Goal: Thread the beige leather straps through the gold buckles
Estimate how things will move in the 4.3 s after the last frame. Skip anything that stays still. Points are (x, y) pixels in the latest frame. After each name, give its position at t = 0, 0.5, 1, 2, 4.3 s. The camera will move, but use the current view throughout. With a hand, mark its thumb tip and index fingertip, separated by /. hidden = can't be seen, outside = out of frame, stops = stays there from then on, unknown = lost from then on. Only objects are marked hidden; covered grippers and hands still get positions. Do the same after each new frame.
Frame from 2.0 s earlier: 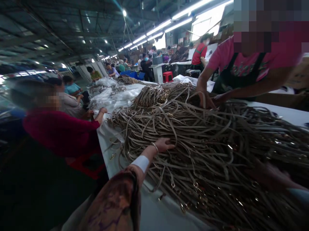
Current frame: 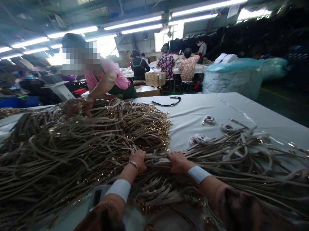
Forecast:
bundle of beige leather straps: (196, 159) (205, 164) (205, 169) stops
left hand: (146, 168)/(147, 154) (159, 174)/(161, 172) (161, 183)/(165, 168) outside unknown
right hand: (172, 172)/(167, 155) (193, 174)/(187, 167) (176, 175)/(172, 171) outside unknown

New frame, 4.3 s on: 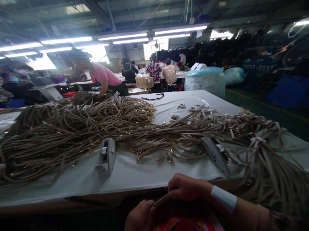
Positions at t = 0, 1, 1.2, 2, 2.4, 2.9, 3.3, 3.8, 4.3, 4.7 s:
beige leather strap: (161, 200) hidden hidden (153, 199) (138, 208) (135, 212) (136, 211) (137, 208) stops
gold buckle: hidden (160, 133) (158, 141) (151, 212) (147, 214) (147, 220) (149, 218) (149, 217) (151, 216) (151, 215)
right hand: (171, 199)/(170, 200) (161, 133)/(159, 134) (162, 142)/(158, 142) (154, 207)/(154, 211) (156, 218)/(151, 223) (158, 226)/(155, 228) (160, 225)/(155, 227) (160, 226)/(156, 226) (160, 223)/(156, 223) (161, 222)/(156, 222)

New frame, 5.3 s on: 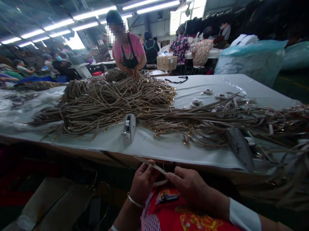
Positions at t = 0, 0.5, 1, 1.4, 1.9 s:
beige leather strap: (154, 166) (155, 166) (156, 166) (173, 161) (177, 164)
left hand: (153, 166)/(152, 163) (152, 164)/(151, 162) (153, 165)/(153, 162) (171, 177)/(175, 168) (169, 175)/(169, 170)
right hand: (174, 181)/(169, 180) (173, 182)/(170, 181) (175, 181)/(171, 182) (175, 179)/(170, 173) (178, 177)/(175, 178)

